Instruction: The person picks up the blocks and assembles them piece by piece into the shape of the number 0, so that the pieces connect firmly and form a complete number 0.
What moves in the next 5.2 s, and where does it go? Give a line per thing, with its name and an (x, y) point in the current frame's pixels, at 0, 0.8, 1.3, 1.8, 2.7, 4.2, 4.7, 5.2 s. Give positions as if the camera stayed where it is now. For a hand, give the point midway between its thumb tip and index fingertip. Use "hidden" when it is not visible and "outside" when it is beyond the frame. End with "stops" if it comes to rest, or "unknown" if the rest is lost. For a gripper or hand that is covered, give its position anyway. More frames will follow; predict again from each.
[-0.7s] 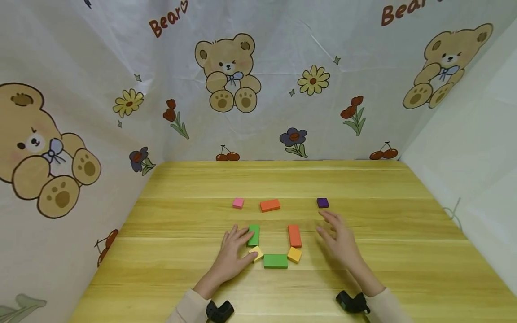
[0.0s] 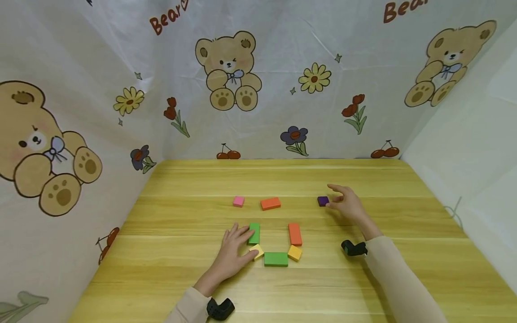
small purple block: (323, 201) (323, 201) (324, 201) (316, 200) (292, 214) (290, 218) stops
right hand: (332, 195) (330, 201) (330, 201) (322, 200) (298, 213) (297, 216) (302, 210) (301, 221)

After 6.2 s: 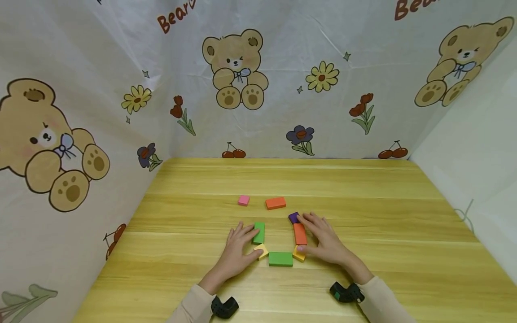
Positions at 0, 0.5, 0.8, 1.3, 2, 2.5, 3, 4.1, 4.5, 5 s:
small pink block: (243, 200) (243, 200) (243, 200) (243, 200) (244, 200) (245, 201) (246, 201) (263, 214) stops
left hand: (264, 242) (264, 242) (263, 237) (246, 205) (245, 197) (245, 199) (247, 201) (264, 215) stops

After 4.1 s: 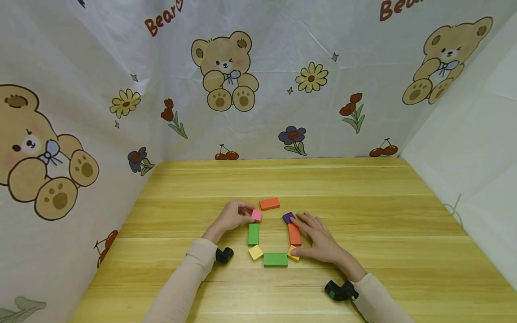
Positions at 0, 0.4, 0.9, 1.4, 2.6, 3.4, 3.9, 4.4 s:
left hand: (258, 216) (258, 217) (257, 217) (255, 217) (260, 218) (260, 235) unknown

